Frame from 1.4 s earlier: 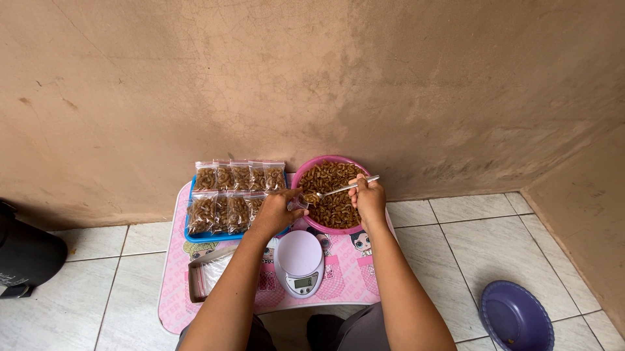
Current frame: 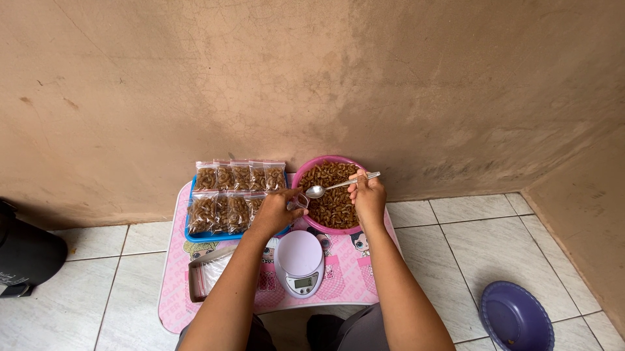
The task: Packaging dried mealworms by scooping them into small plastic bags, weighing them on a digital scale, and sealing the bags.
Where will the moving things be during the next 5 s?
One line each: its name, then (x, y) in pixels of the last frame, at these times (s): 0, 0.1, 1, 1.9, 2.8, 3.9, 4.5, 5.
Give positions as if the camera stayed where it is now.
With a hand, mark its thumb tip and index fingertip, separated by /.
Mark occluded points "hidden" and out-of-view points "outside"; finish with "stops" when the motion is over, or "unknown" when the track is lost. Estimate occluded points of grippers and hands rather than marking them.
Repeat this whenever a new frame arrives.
left hand: (303, 213)/(301, 191) (303, 210)/(300, 191) (304, 210)/(299, 188) (305, 213)/(302, 189) (305, 212)/(301, 188) (305, 212)/(300, 189) (302, 204)/(287, 178) (304, 207)/(293, 179)

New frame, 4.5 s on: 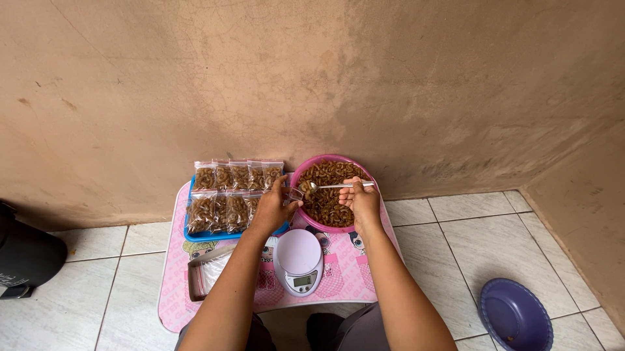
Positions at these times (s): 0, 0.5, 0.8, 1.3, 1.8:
metal spoon: (337, 186) (339, 185) (338, 185) (349, 182) (371, 203)
small clear plastic zip bag: (293, 197) (295, 198) (296, 199) (294, 197) (289, 233)
left hand: (301, 203)/(286, 177) (303, 207)/(292, 179) (303, 208)/(293, 180) (301, 206)/(295, 181) (293, 243)/(294, 215)
right hand: (357, 178)/(345, 181) (360, 176)/(348, 180) (359, 175)/(347, 180) (370, 174)/(358, 178) (392, 193)/(379, 197)

